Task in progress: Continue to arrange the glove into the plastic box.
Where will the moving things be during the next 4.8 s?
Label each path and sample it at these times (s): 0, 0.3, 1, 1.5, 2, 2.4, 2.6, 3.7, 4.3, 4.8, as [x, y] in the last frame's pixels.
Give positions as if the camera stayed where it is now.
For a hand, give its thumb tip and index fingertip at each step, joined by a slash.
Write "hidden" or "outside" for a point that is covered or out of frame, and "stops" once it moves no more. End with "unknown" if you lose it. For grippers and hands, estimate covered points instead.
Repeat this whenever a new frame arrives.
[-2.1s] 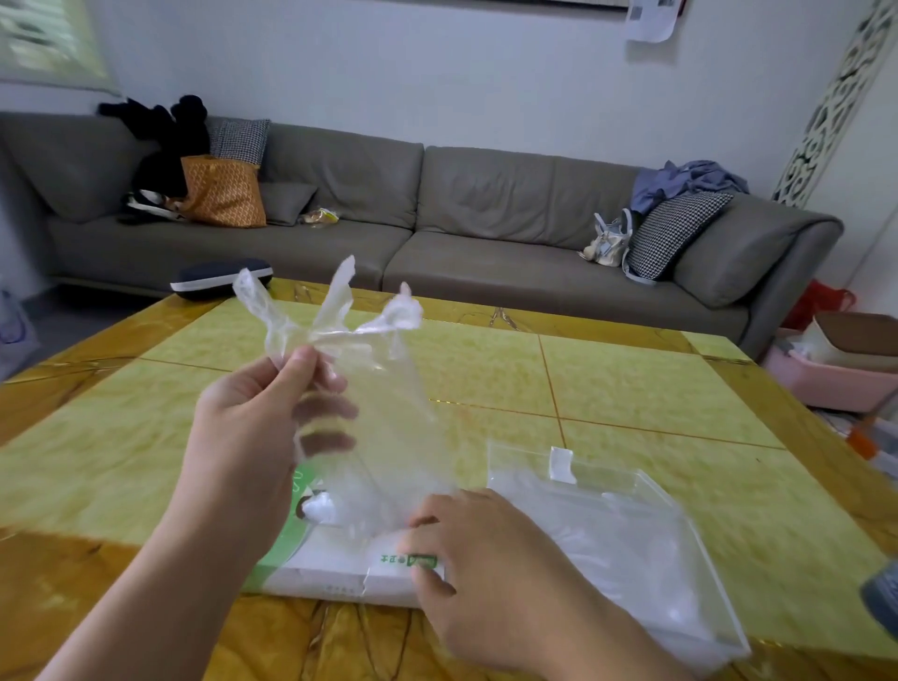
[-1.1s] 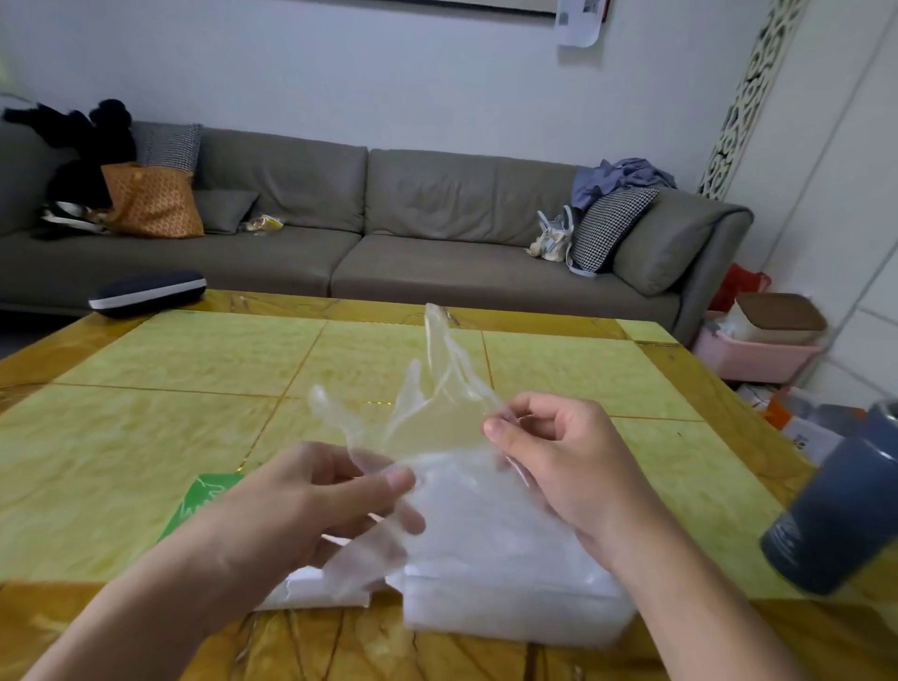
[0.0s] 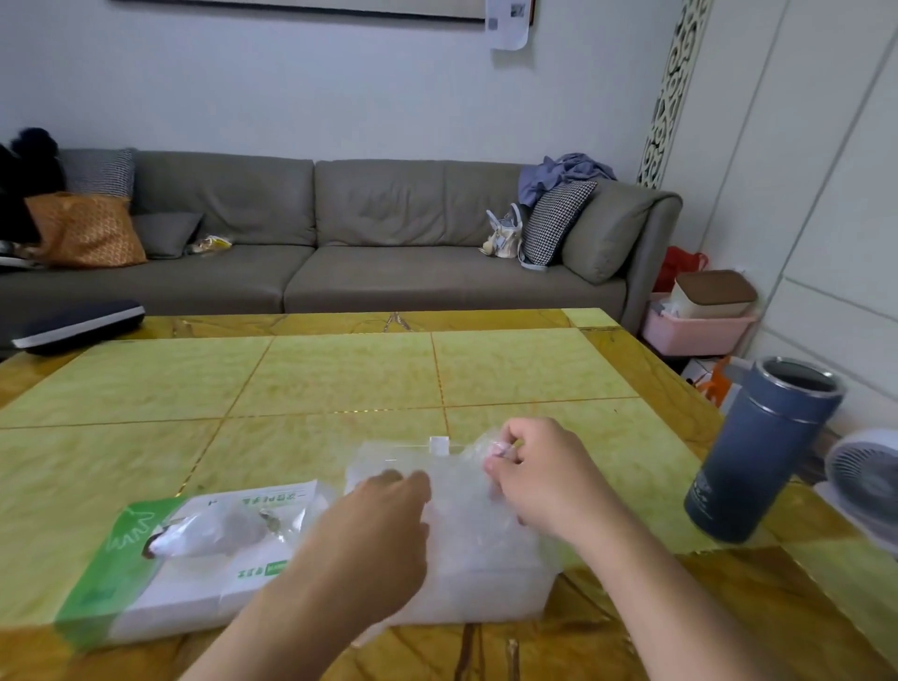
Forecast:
clear disposable plastic glove: [456, 506] [462, 510] [440, 524] [441, 528] [446, 540] [453, 538] [447, 542] hidden hidden hidden
clear disposable plastic glove: hidden hidden hidden hidden hidden hidden hidden hidden [221, 470] [202, 427]
left hand: [428, 501]/[439, 480] [439, 521]/[418, 481] [453, 564]/[417, 515] [432, 532]/[416, 516] [411, 545]/[406, 543] [421, 522]/[447, 491] [404, 526]/[404, 524] [271, 487]/[265, 450] [202, 428]/[218, 447] [138, 388]/[177, 382]
right hand: [499, 452]/[504, 463] [526, 470]/[533, 476] [457, 550]/[457, 507] [455, 567]/[450, 520] [459, 576]/[459, 517] [465, 565]/[463, 528] [474, 555]/[459, 528] [399, 460]/[372, 455] [255, 576]/[237, 552] [253, 573]/[240, 546]

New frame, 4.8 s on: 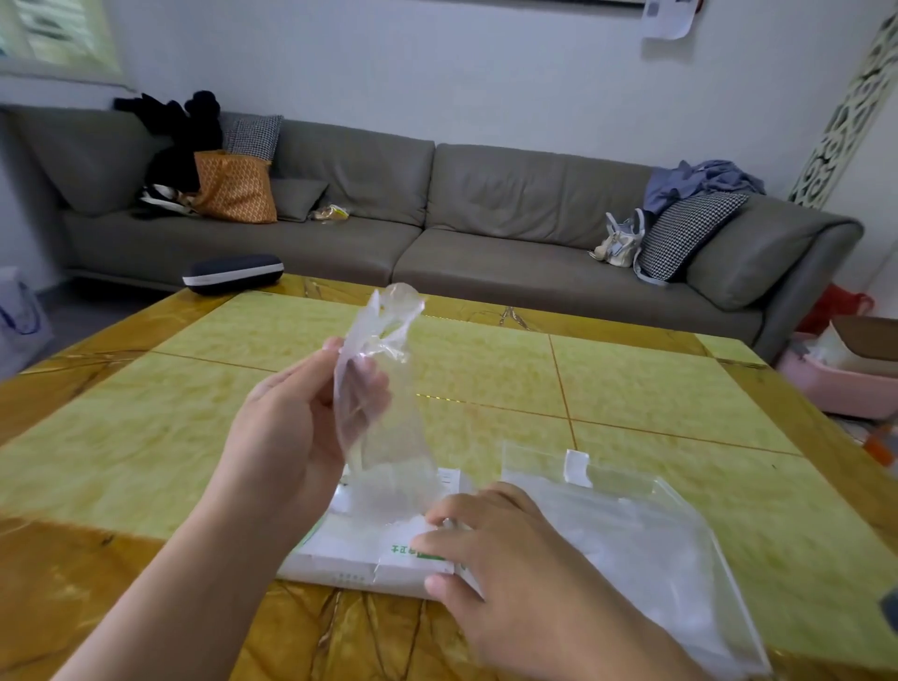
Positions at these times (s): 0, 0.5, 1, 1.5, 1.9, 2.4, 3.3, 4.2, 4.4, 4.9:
clear disposable plastic glove: [384, 400] [460, 428] [503, 426] [544, 455] [565, 468] [533, 441] [639, 549] [612, 556] [610, 553] [604, 567]
left hand: [338, 351]/[366, 350] [414, 400]/[434, 390] [407, 362]/[497, 403] [506, 478]/[511, 460] [503, 485]/[515, 460] [468, 400]/[516, 391] [619, 523]/[634, 501] [605, 586]/[587, 544] [619, 592]/[600, 546] [583, 589]/[559, 545]
right hand: [420, 562]/[400, 527] [573, 472]/[534, 410] [550, 423]/[556, 432] [620, 405]/[597, 450] [664, 392]/[632, 445] [580, 466]/[571, 476] [668, 512]/[676, 535] [645, 526]/[628, 526] [616, 560]/[597, 526] [582, 600]/[586, 521]

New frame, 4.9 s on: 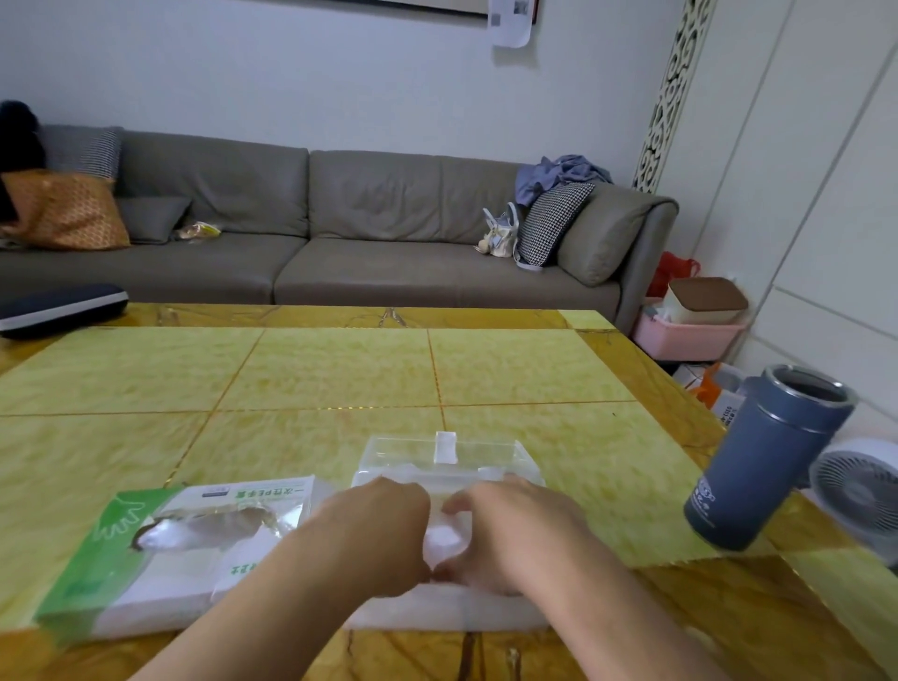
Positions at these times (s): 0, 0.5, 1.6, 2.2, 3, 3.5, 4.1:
clear disposable plastic glove: hidden hidden hidden [229, 525] [212, 502] [219, 480] [219, 423]
left hand: [427, 562]/[406, 527] [396, 551]/[409, 534] [325, 471]/[340, 463] [203, 518]/[207, 530] [217, 447]/[218, 486] [223, 416]/[242, 461] [117, 388]/[154, 386]
right hand: [419, 572]/[433, 498] [455, 587]/[437, 506] [465, 463]/[437, 467] [313, 547]/[238, 549] [308, 550]/[245, 547] [307, 564]/[239, 554] [300, 513]/[256, 518]

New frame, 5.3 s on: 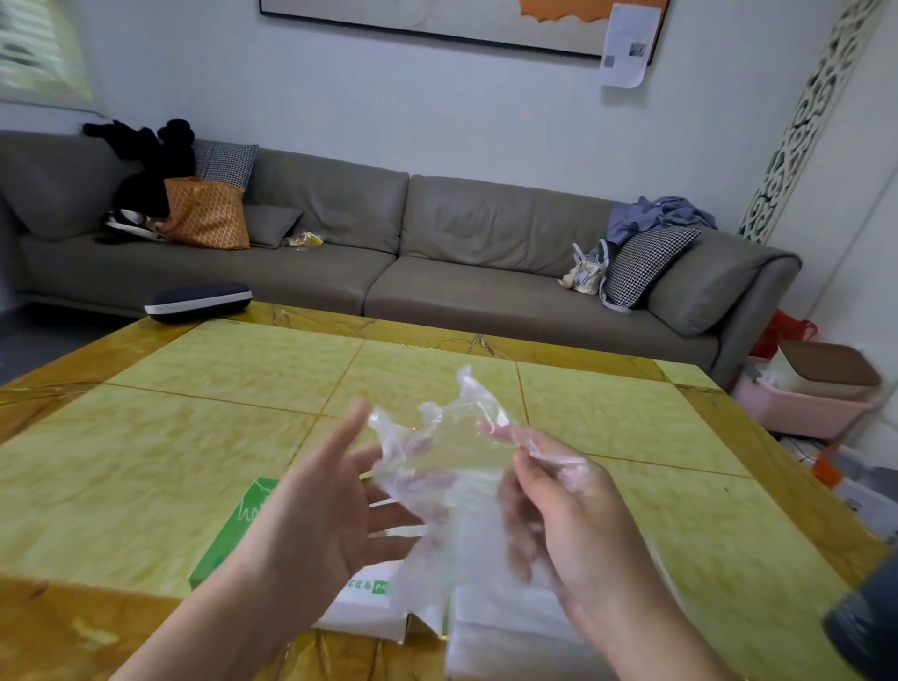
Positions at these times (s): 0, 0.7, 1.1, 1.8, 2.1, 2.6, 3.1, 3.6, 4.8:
clear disposable plastic glove: [449, 477] [475, 499] [470, 522] [481, 503] [492, 509] [481, 511] [498, 488] [529, 480] [599, 583]
left hand: [378, 416]/[440, 452] [361, 454]/[394, 471] [431, 456]/[438, 470] [355, 427]/[387, 432] [409, 444]/[419, 467] [376, 439]/[390, 454] [409, 451]/[418, 468] [471, 520]/[463, 489] [584, 627]/[560, 561]
right hand: [516, 455]/[485, 432] [561, 447]/[530, 445] [531, 466]/[494, 462] [559, 456]/[540, 482] [560, 462]/[544, 486] [557, 468]/[540, 493] [580, 454]/[560, 473] [596, 453]/[574, 466] [672, 550]/[683, 562]

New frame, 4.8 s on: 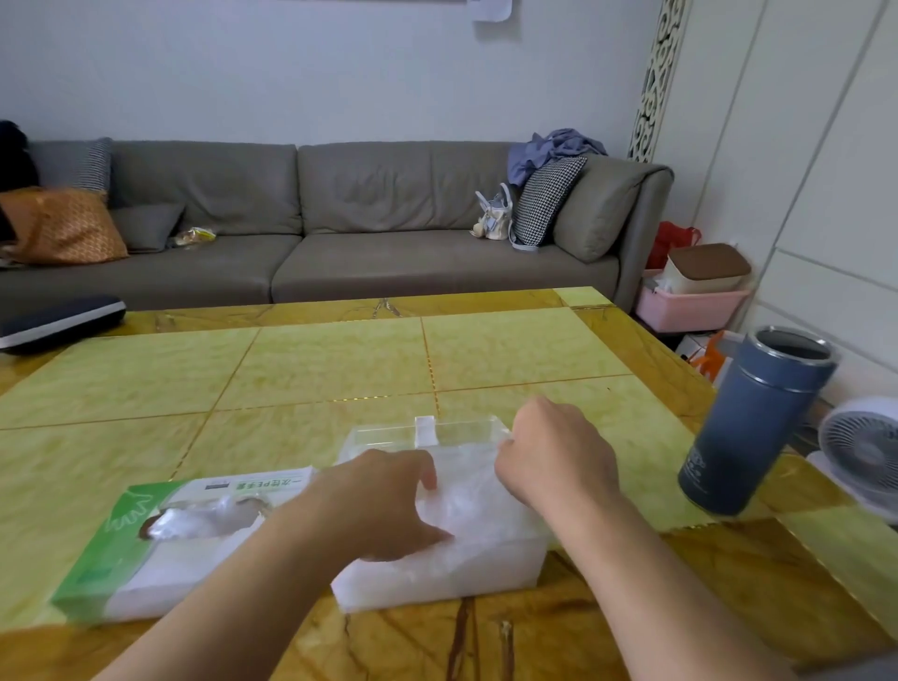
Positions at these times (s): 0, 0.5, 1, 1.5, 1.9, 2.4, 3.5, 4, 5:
clear disposable plastic glove: [466, 494] [440, 506] [453, 498] [439, 518] [438, 520] [439, 512] hidden hidden hidden
clear disposable plastic glove: hidden hidden hidden hidden hidden hidden [223, 513] [209, 504] [206, 441]
left hand: [453, 535]/[435, 485] [438, 524]/[445, 486] [436, 473]/[430, 470] [420, 536]/[402, 526] [391, 530]/[403, 510] [413, 525]/[400, 524] [232, 497]/[226, 502] [205, 445]/[211, 468] [150, 379]/[187, 406]
right hand: [529, 449]/[531, 457] [451, 511]/[456, 499] [448, 539]/[444, 527] [452, 558]/[428, 490] [459, 546]/[427, 487] [441, 546]/[427, 480] [262, 543]/[236, 537] [257, 552]/[232, 541] [178, 504]/[216, 454]

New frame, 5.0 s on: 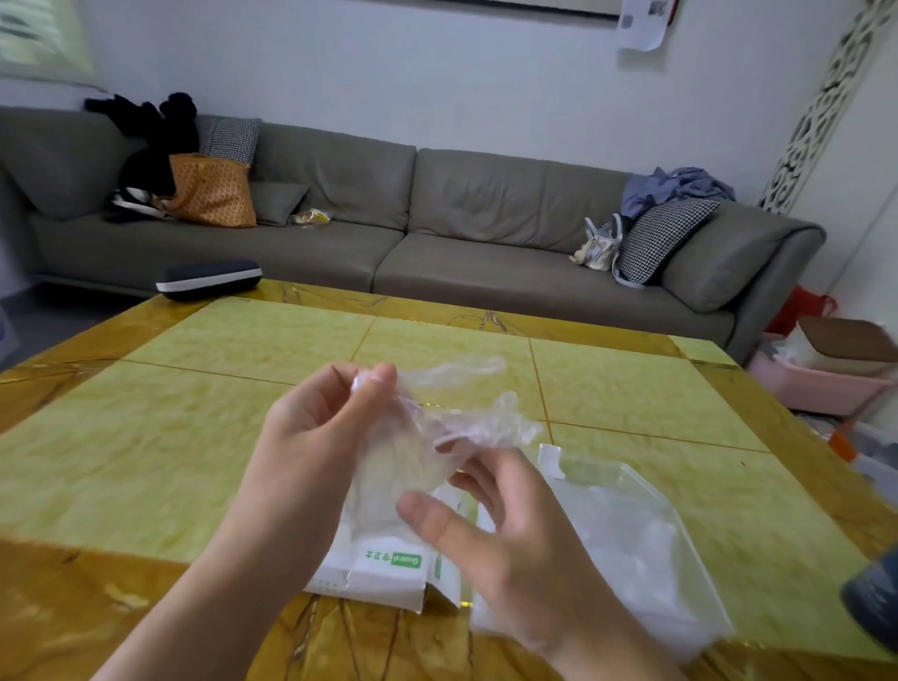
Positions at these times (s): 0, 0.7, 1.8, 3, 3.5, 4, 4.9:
clear disposable plastic glove: [421, 442] [484, 489] [520, 473] [631, 541] [617, 544] [587, 549] [582, 560]
left hand: [388, 371]/[397, 400] [484, 490]/[479, 509] [491, 471]/[498, 483] [669, 487]/[689, 469] [604, 593]/[583, 521] [600, 588]/[581, 523] [544, 570]/[531, 530]
right hand: [399, 502]/[421, 455] [536, 469]/[541, 444] [578, 424]/[588, 447] [645, 485]/[660, 505] [686, 516]/[673, 502] [613, 555]/[600, 536] [596, 597]/[585, 540]

